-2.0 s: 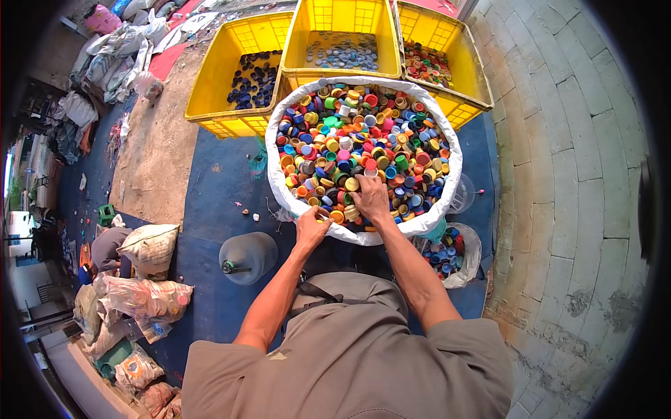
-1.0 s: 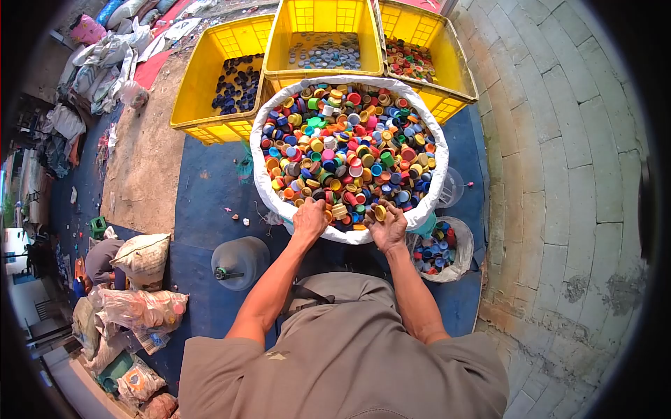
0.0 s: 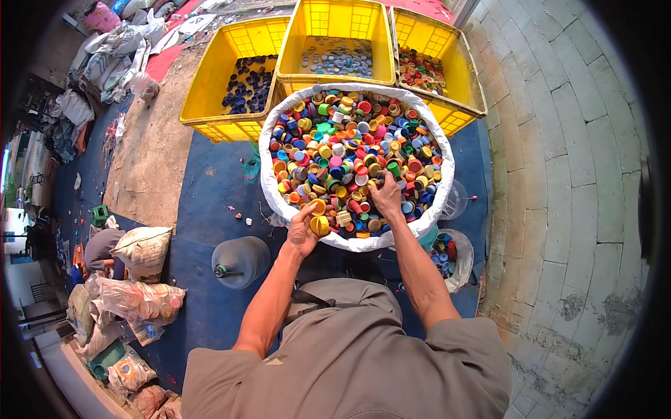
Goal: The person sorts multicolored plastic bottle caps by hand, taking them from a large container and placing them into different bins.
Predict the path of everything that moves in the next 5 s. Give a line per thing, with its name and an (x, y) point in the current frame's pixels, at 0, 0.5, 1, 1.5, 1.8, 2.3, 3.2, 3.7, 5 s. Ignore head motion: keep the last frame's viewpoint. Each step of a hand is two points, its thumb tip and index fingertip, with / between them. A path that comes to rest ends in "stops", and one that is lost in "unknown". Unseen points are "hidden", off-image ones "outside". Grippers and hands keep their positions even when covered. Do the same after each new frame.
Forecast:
bunch of yellow and orange caps: (319, 222) (349, 210) (392, 188) hidden hidden hidden hidden hidden hidden
bunch of yellow caps: (377, 183) (403, 208) (411, 207) hidden hidden hidden hidden hidden hidden
bunch of black caps: hidden hidden hidden hidden hidden hidden hidden (383, 213) (350, 211)
left hand: (313, 205)/(323, 202) (336, 186)/(357, 189) (380, 165)/(395, 171) (365, 97)/(386, 107) (308, 183)/(313, 190) (311, 214)/(317, 218) (295, 227)/(297, 230) (318, 210)/(313, 198) (277, 196)/(289, 194)
right hand: (371, 186)/(381, 172) (412, 198)/(402, 191) (423, 201)/(414, 192) (464, 151)/(448, 135) (400, 217)/(402, 208) (359, 212)/(362, 210) (342, 184)/(356, 165) (395, 208)/(387, 199) (337, 208)/(341, 212)

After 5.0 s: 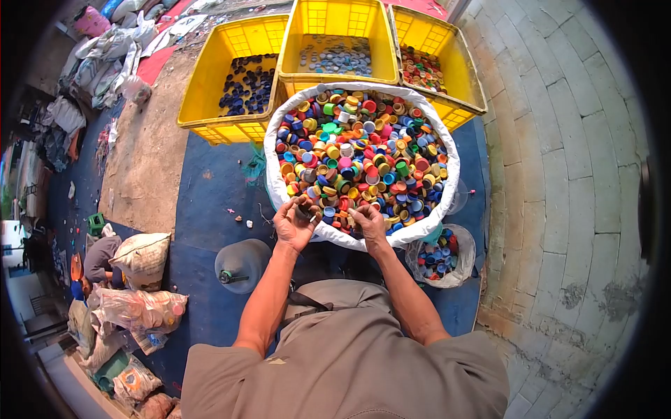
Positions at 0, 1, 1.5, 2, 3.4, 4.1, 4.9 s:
bunch of black caps: (364, 213) (318, 172) (380, 206) (426, 233) (429, 205) (464, 137) hidden
bunch of black caps: (305, 212) (287, 238) (307, 208) (390, 152) (394, 190) (434, 119) hidden
left hand: (291, 200)/(302, 198) (279, 221)/(284, 222) (307, 188)/(306, 189) (405, 155)/(397, 153) (386, 173)/(400, 168) (419, 95)/(438, 109) (343, 199)/(340, 198)
right hand: (351, 210)/(355, 214) (314, 183)/(321, 168) (388, 195)/(377, 185) (437, 233)/(427, 217) (441, 220)/(433, 192) (477, 150)/(466, 130) (394, 217)/(400, 209)

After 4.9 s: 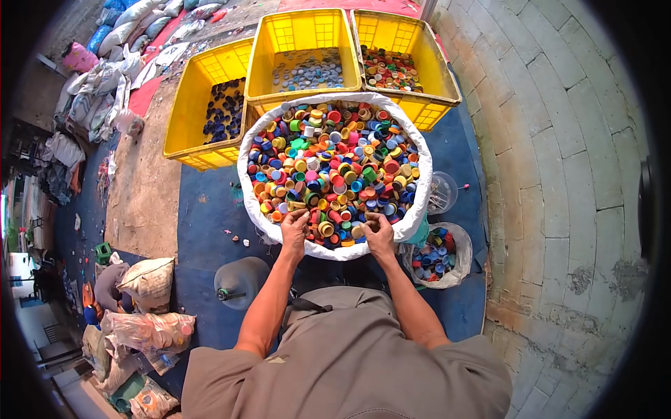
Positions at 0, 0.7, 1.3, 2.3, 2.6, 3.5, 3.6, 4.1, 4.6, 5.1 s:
bunch of red caps: hidden hidden hidden hidden hidden (432, 224) (409, 224) (376, 226) (340, 228) (338, 225)
white bottle cap: hidden hidden hidden hidden hidden hidden hidden hidden (333, 214) (321, 207)
left hand: (308, 212)/(306, 211) (304, 245)/(303, 243) (312, 240)/(308, 237) (350, 213)/(346, 201) (377, 215)/(375, 212) (342, 211)/(340, 212) (318, 213)/(315, 212) (301, 232)/(300, 231) (328, 223)/(326, 207) (323, 209)/(321, 205)
right hand: (362, 224)/(368, 215) (339, 190)/(344, 166) (344, 188)/(351, 175) (363, 231)/(363, 230) (374, 226)/(372, 227) (443, 209)/(432, 211) (416, 209)/(408, 215) (344, 218)/(352, 213) (335, 210)/(331, 216) (337, 211)/(331, 211)

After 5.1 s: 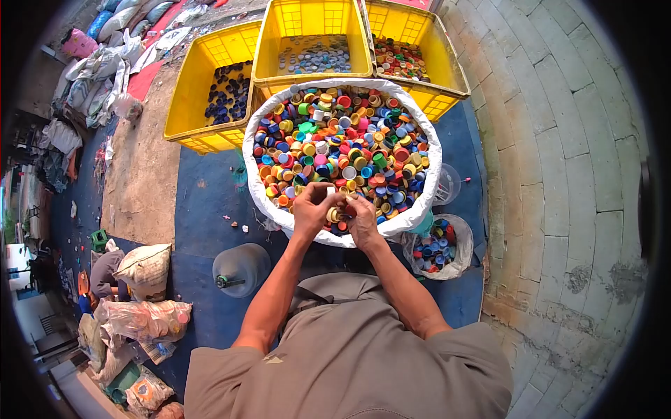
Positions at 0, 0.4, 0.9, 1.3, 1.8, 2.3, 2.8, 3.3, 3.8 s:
bunch of red caps: (350, 211) hidden hidden hidden (381, 199) (383, 219) (379, 221) hidden hidden
white bottle cap: (331, 192) (327, 194) (328, 198) (320, 193) (311, 189) (311, 189) hidden hidden hidden
bunch of red caps: hidden hidden hidden hidden hidden hidden (339, 194) (335, 208) (332, 213)
left hand: (337, 193)/(334, 189) (311, 179)/(333, 185) (316, 179)/(329, 191) (328, 181)/(337, 194) (304, 177)/(310, 184) (341, 201)/(332, 191) (337, 195)/(333, 189) (330, 194)/(339, 192) (330, 193)/(343, 202)
right hand: (350, 196)/(343, 196) (328, 204)/(335, 189) (331, 210)/(333, 199) (335, 211)/(338, 201) (366, 194)/(370, 192) (392, 212)/(387, 207) (388, 206)/(386, 211) (344, 210)/(343, 198) (333, 227)/(339, 201)

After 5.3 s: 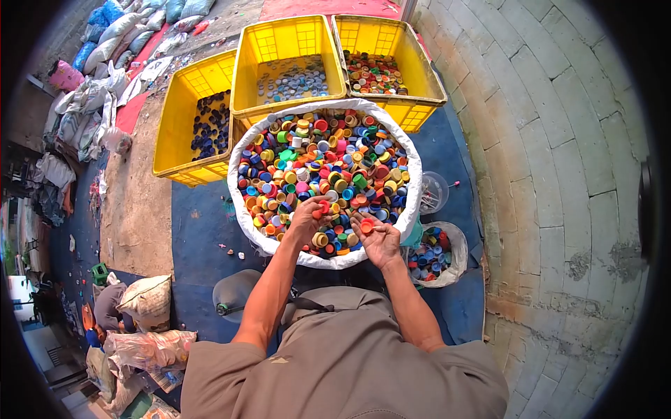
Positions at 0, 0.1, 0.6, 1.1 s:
bunch of red caps: (367, 225) (366, 221) (398, 147) hidden
bunch of red caps: (320, 208) (327, 210) (366, 126) hidden
left hand: (321, 206)/(327, 198) (326, 208)/(333, 197) (361, 131)/(365, 123) (305, 133)/(312, 128)
right hand: (376, 227)/(364, 213) (373, 227)/(364, 208) (396, 149)/(391, 140) (391, 170)/(389, 160)

